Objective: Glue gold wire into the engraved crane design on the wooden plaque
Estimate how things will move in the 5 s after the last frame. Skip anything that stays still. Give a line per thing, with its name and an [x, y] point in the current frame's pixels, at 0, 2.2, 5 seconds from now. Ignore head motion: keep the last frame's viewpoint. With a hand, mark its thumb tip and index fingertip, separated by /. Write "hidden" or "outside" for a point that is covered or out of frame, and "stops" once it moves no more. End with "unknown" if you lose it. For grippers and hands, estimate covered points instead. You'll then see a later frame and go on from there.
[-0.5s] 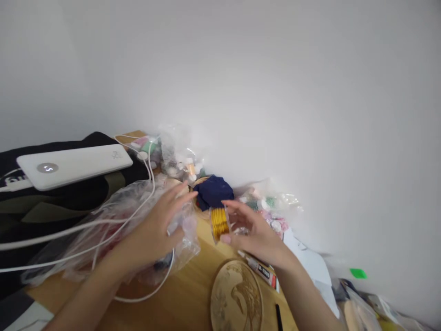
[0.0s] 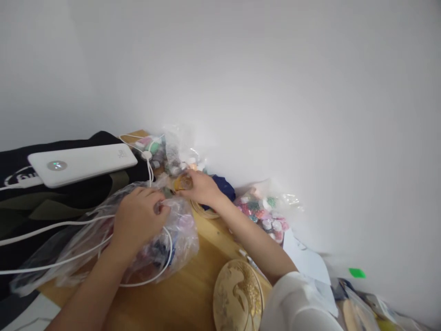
right hand: [176, 193]/[182, 175] outside [364, 272]/[363, 254]

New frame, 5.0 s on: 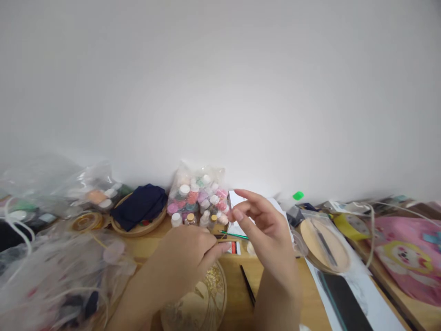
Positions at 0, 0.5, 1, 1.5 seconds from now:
thin strand of gold wire: [225, 234] [249, 219] [237, 218] [220, 232]
left hand: [225, 240]/[210, 264] [197, 209]/[194, 212] [222, 224]/[223, 214] [205, 210]/[204, 232]
right hand: [237, 210]/[233, 194] [306, 197]/[314, 190] [263, 207]/[272, 195] [246, 213]/[246, 195]

